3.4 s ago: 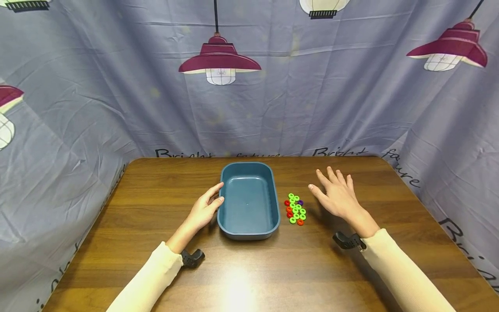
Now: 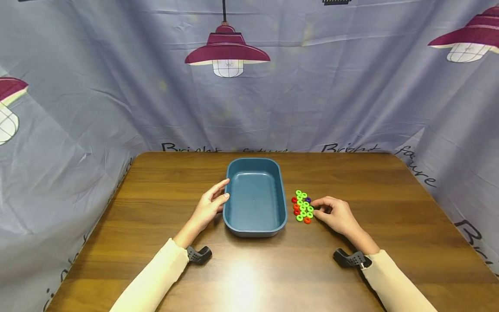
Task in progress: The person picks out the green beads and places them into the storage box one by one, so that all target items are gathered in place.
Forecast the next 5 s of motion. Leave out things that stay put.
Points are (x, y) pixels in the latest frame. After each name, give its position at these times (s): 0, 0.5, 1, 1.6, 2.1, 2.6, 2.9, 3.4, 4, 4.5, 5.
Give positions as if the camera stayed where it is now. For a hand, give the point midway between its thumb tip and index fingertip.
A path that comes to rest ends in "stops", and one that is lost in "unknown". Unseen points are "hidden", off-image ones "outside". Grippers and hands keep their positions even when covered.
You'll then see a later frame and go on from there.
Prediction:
green ring bead: (310, 209) (310, 209) (312, 205) (306, 196) (295, 187) (272, 185) (259, 191) (241, 205) (239, 219) stops
right hand: (318, 210) (317, 211) (317, 207) (309, 197) (298, 189) (274, 187) (262, 194) (244, 208) (241, 223) stops

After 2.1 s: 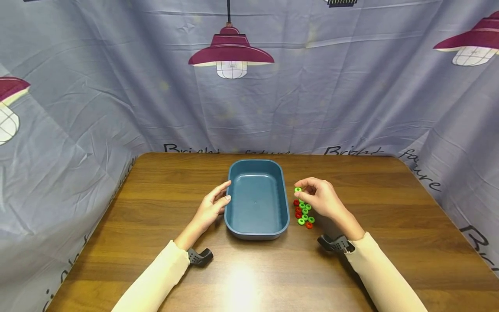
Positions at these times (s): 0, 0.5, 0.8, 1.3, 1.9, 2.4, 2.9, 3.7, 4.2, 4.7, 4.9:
green ring bead: (298, 190) (275, 188) (262, 194) (243, 207) (241, 221) stops
right hand: (300, 191) (277, 190) (264, 196) (246, 210) (243, 226) (245, 228) (245, 227) (274, 195) (307, 186) (310, 195) (311, 196)

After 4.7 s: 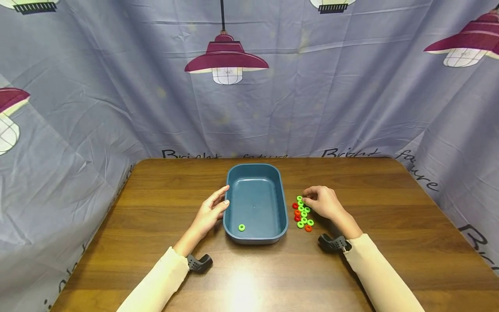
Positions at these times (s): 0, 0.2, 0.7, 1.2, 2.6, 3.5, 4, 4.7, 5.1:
green ring bead: (305, 200) (305, 200) (304, 201) (305, 200) (291, 185) (251, 200) (242, 209) (244, 215) (242, 221)
right hand: (309, 197) (310, 198) (311, 200) (310, 201) (295, 186) (254, 202) (244, 211) (248, 219) (247, 224)

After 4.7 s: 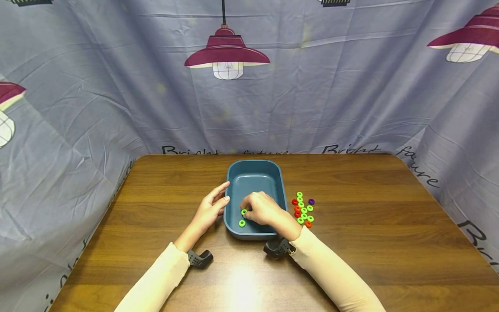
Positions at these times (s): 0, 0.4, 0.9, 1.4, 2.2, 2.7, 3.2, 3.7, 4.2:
right hand: (248, 215) (248, 220) (247, 221) (246, 221) (264, 194) (304, 193) (316, 205) (314, 209) (313, 210)

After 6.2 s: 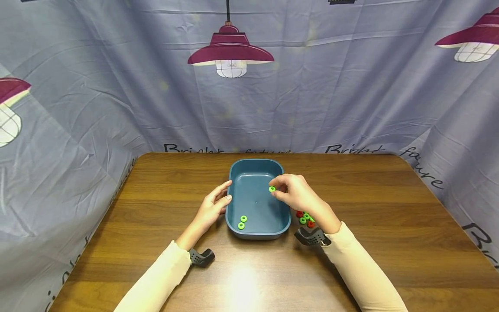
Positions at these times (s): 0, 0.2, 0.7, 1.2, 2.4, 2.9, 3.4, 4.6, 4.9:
green ring bead: (272, 189) (263, 193) (249, 203) (245, 208) (246, 218) stops
right hand: (276, 191) (266, 195) (253, 204) (249, 211) (251, 220) (252, 220) (254, 210) (316, 208) (319, 214)

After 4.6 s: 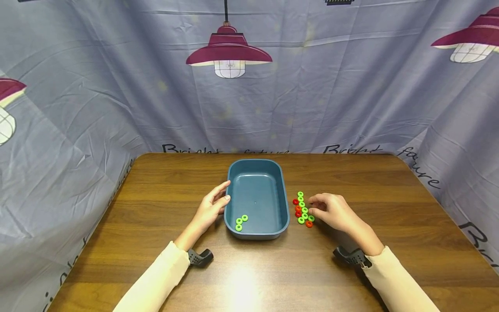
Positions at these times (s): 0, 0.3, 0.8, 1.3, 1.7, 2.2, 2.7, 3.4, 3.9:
green ring bead: (311, 218) (311, 218) (311, 218) (310, 217) (311, 217) (311, 217) (311, 212) (301, 194) (280, 191)
right hand: (315, 208) (317, 214) (316, 217) (315, 219) (315, 220) (316, 219) (316, 214) (307, 195) (284, 193)

